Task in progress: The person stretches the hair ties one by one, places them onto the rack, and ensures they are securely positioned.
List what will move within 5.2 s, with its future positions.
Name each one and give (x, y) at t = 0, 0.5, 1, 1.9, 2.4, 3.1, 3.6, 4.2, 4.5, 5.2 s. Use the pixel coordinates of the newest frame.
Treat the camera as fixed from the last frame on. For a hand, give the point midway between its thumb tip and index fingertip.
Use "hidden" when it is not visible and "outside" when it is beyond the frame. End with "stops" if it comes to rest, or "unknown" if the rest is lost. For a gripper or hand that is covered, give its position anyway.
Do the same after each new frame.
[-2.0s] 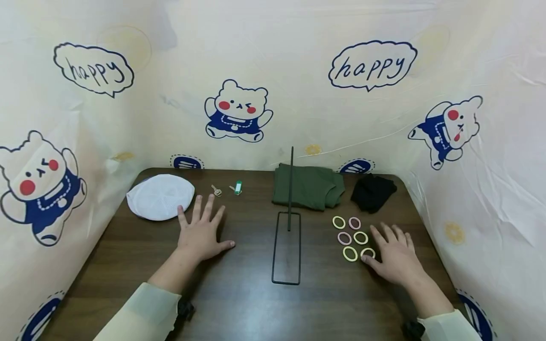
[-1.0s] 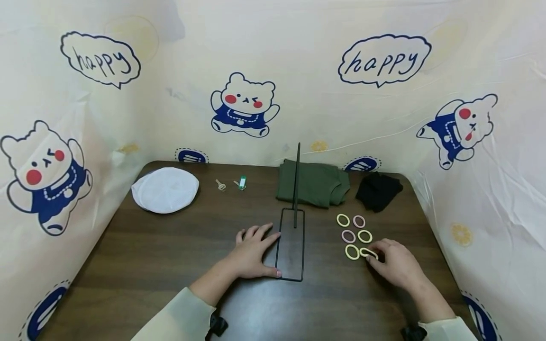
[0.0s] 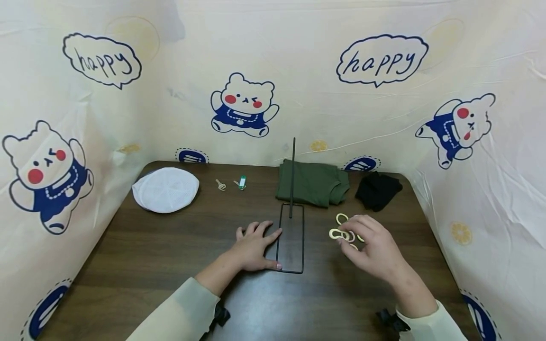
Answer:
yellow hair tie: (340, 234) (323, 234) (304, 226) (297, 181) (295, 158) (294, 147) stops
right hand: (331, 237) (315, 235) (294, 228) (287, 183) (287, 159) (295, 157) (315, 187) (337, 218) (346, 227) (355, 235)

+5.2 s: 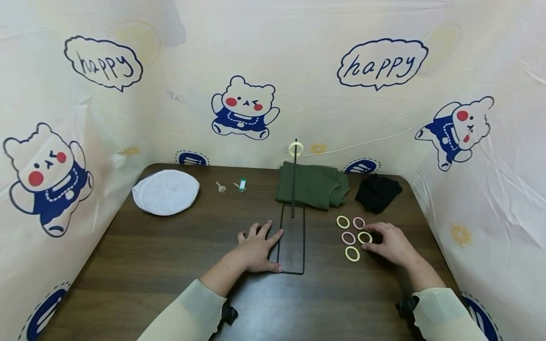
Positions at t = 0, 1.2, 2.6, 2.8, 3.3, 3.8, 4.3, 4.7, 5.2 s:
yellow hair tie: (364, 238) (350, 225) (301, 220) (299, 215) (299, 194) (299, 172) (294, 162) stops
right hand: (355, 237) (340, 229) (291, 223) (289, 218) (289, 199) (289, 174) (295, 167) (312, 186) (328, 210)

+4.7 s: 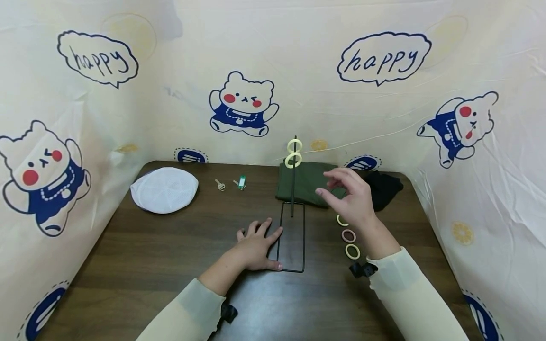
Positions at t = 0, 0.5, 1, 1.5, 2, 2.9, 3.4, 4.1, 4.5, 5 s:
pink hair tie: (348, 236) (348, 236) (348, 236) (348, 236) (349, 235) (336, 220) (323, 221) (299, 218) (298, 210) (299, 183)
right hand: (312, 184) (328, 208) (338, 223) (340, 236) (340, 236) (326, 222) (315, 221) (292, 221) (291, 211) (292, 186)

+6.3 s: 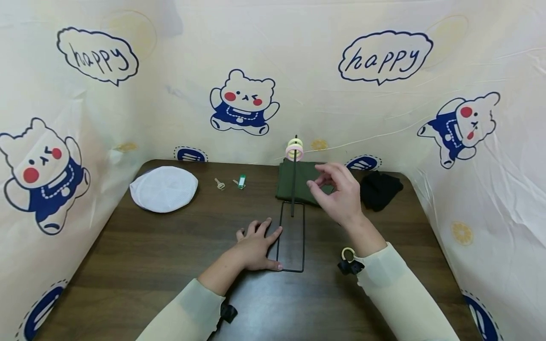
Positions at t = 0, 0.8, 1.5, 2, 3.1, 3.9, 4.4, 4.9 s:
yellow hair tie: (348, 254) (348, 254) (348, 254) (347, 254) (337, 244) (322, 231) (309, 230) (300, 217)
right hand: (303, 176) (322, 215) (332, 243) (336, 253) (326, 245) (312, 234) (300, 233) (291, 221)

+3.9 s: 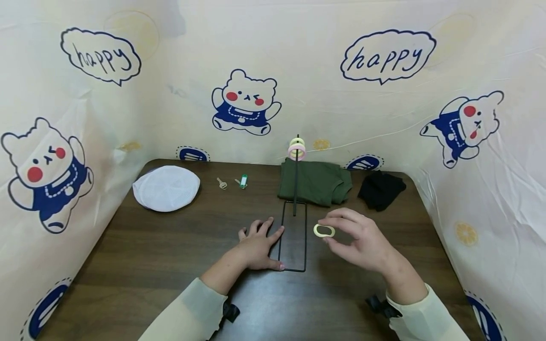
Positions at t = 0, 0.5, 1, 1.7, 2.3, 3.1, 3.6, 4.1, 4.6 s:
yellow hair tie: (324, 230) (311, 229) (302, 216) (303, 187) (300, 161) (296, 157) stops
right hand: (313, 233) (302, 232) (292, 220) (292, 190) (291, 164) (312, 181) (324, 202) (333, 216) (336, 220)

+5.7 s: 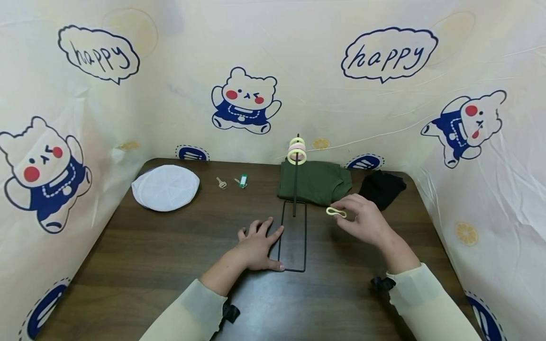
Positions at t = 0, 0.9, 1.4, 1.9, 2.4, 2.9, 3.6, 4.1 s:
yellow hair tie: (336, 212) (314, 224) (302, 214) (303, 191) (300, 168) (296, 159) stops
right hand: (325, 213) (303, 225) (292, 216) (292, 193) (290, 169) (297, 169) (321, 198) (336, 211)

